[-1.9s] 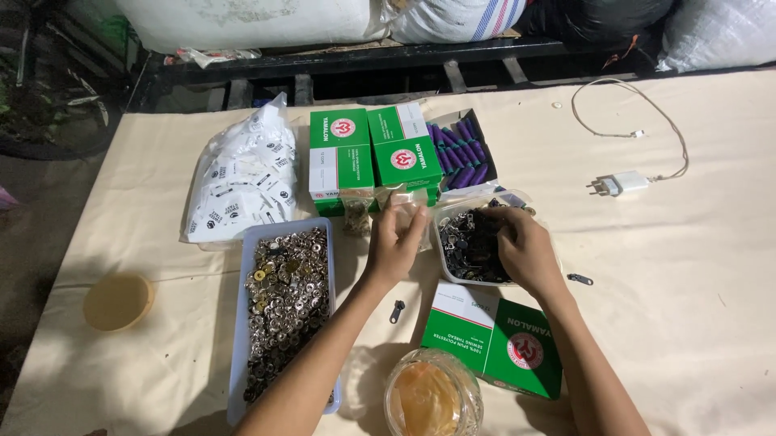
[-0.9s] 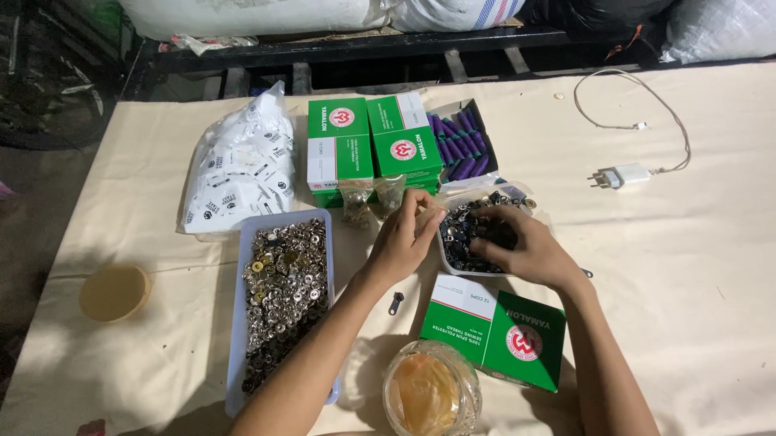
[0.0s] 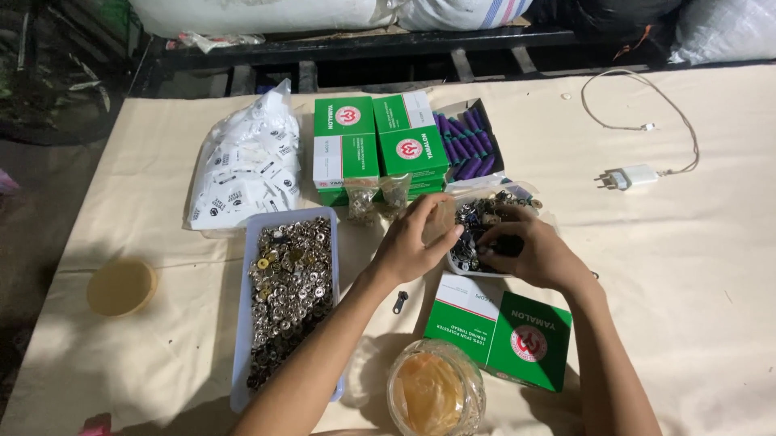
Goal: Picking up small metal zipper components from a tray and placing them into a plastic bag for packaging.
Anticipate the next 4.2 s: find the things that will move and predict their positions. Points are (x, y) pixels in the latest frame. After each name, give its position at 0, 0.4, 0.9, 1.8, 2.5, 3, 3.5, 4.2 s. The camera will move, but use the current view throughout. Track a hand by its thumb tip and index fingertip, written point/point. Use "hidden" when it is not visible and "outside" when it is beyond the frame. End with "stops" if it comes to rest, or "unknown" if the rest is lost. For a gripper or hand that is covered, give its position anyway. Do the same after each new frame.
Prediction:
left hand: (461, 230)/(451, 199) (461, 230)/(455, 202) (463, 230)/(455, 198) (449, 227)/(451, 217) (448, 214)/(440, 212) (454, 231)/(445, 219) (458, 232)/(451, 213) (454, 242)/(453, 225)
right hand: (484, 259)/(481, 242) (491, 205)/(491, 226) (503, 205)/(495, 200) (463, 258)/(472, 215) (510, 216)/(506, 203) (509, 229)/(497, 208) (518, 227)/(508, 209) (483, 258)/(489, 218)

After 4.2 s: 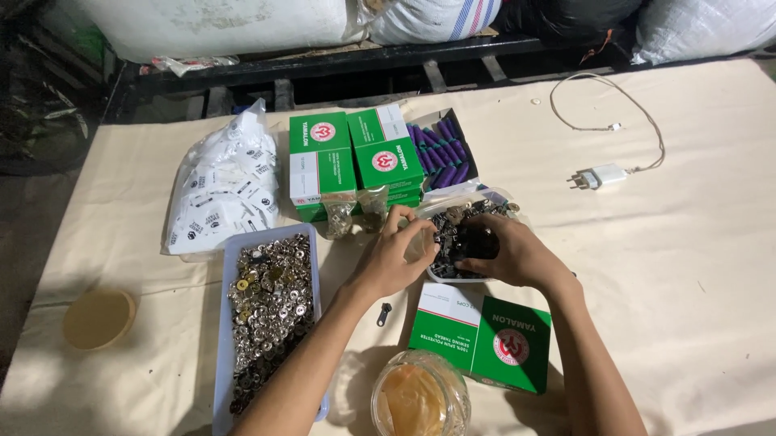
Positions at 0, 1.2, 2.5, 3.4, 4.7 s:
left hand: (432, 250)/(430, 234) (430, 237)/(423, 229) (433, 255)/(429, 221) (436, 232)/(410, 202) (436, 244)/(428, 212)
right hand: (461, 265)/(466, 225) (462, 245)/(469, 221) (443, 239)/(451, 222) (456, 239)/(450, 222) (463, 221)/(464, 210)

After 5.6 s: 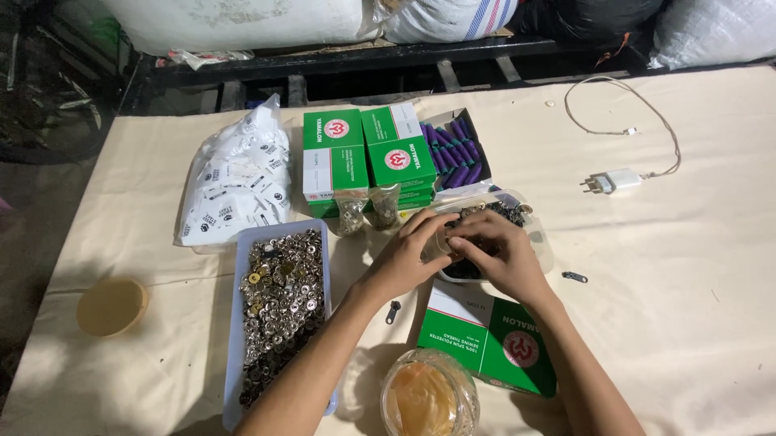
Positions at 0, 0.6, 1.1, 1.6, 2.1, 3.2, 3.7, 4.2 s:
small clear plastic bag: (438, 241) (434, 241) (411, 220) (413, 210) (409, 213) (428, 233) (403, 206) (396, 212)
left hand: (446, 261)/(457, 218) (439, 260)/(458, 212) (433, 221)/(423, 216) (441, 221)/(430, 223) (431, 216)/(424, 206) (451, 252)/(450, 209) (409, 202)/(387, 173) (425, 203)/(417, 204)
right hand: (450, 240)/(447, 231) (445, 255)/(444, 246) (501, 205)/(491, 200) (508, 234)/(493, 227) (467, 241)/(467, 229) (461, 235)/(459, 228) (493, 211)/(485, 204) (513, 227)/(501, 211)

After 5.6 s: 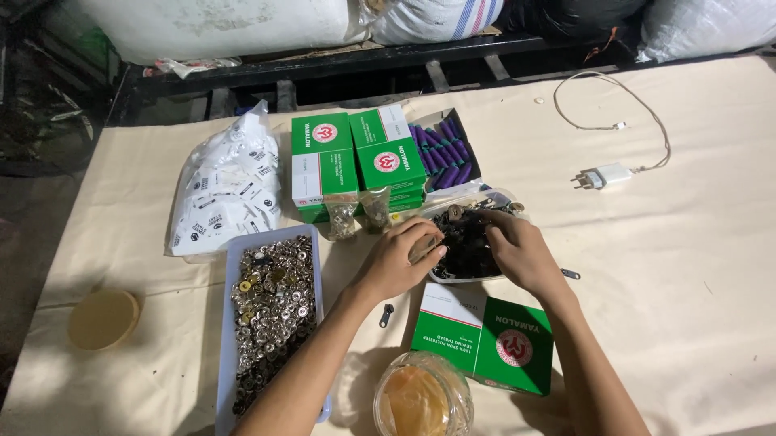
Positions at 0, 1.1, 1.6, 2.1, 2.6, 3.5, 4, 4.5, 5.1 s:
small clear plastic bag: (423, 246) (421, 245) (423, 247) (422, 244) (419, 234) (388, 219) (398, 221) (389, 227) (395, 218)
small metal zipper slider: hidden hidden hidden (469, 241) (457, 222) hidden hidden hidden hidden
left hand: (442, 247)/(441, 240) (441, 249)/(440, 238) (443, 246)/(440, 240) (444, 248)/(438, 238) (438, 240)/(429, 224) (379, 198)/(397, 188) (406, 206)/(412, 199) (382, 200)/(396, 200) (399, 204)/(394, 212)
right hand: (488, 227)/(477, 214) (493, 235)/(476, 209) (481, 237)/(480, 201) (475, 250)/(476, 209) (470, 220)/(484, 202) (479, 214)/(479, 210) (471, 244)/(471, 225) (450, 253)/(444, 244) (441, 276)/(442, 223)

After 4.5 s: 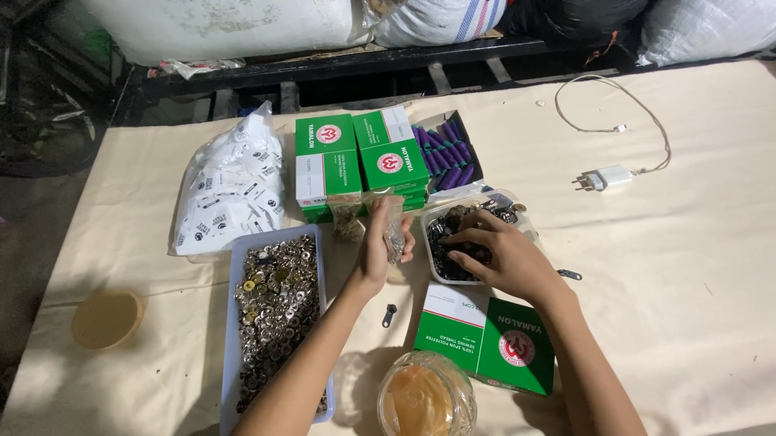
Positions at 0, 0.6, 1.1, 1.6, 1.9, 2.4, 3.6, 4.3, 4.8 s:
small clear plastic bag: (393, 228) (399, 219) (394, 222) (401, 218) (404, 222) (413, 230) (413, 228) (416, 230) (409, 225)
left hand: (386, 201)/(400, 202) (403, 205)/(398, 213) (399, 207)/(392, 204) (408, 217)/(404, 204) (413, 220)/(413, 200) (429, 240)/(420, 210) (430, 232)/(420, 203) (436, 243)/(423, 206) (416, 217)/(420, 196)
right hand: (453, 255)/(447, 246) (444, 276)/(446, 225) (447, 248)/(443, 228) (477, 236)/(470, 220) (475, 236)/(470, 212) (439, 269)/(436, 231) (451, 251)/(465, 214) (457, 249)/(437, 231) (464, 240)/(469, 239)

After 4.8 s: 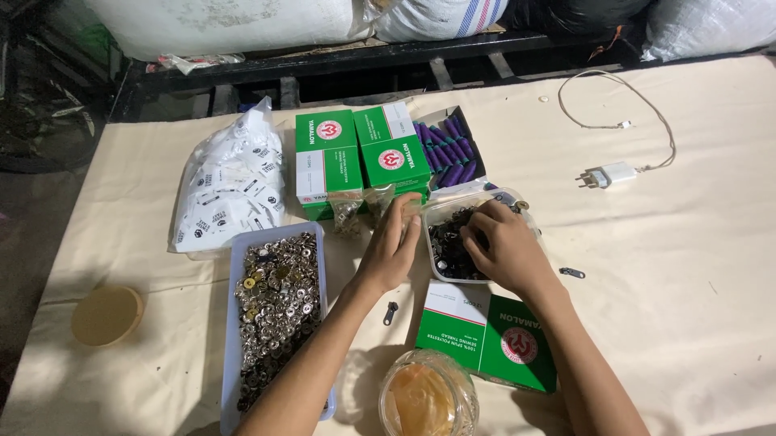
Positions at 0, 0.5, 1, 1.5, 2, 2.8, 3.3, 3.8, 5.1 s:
small clear plastic bag: (410, 222) (414, 223) (413, 224) (416, 228) (419, 229) (424, 237) (424, 237) (424, 236) (421, 228)
left hand: (417, 214)/(421, 193) (426, 220)/(424, 196) (432, 220)/(425, 201) (433, 227)/(430, 214) (436, 231)/(432, 217) (440, 239)/(446, 225) (438, 238)/(443, 222) (438, 239)/(443, 220) (437, 231)/(439, 209)
right hand: (465, 237)/(471, 236) (467, 226)/(471, 216) (493, 221)/(483, 208) (487, 224)/(472, 218) (464, 259)/(467, 218) (472, 216)/(472, 210) (489, 239)/(473, 208) (473, 247)/(470, 228) (473, 243)/(481, 237)

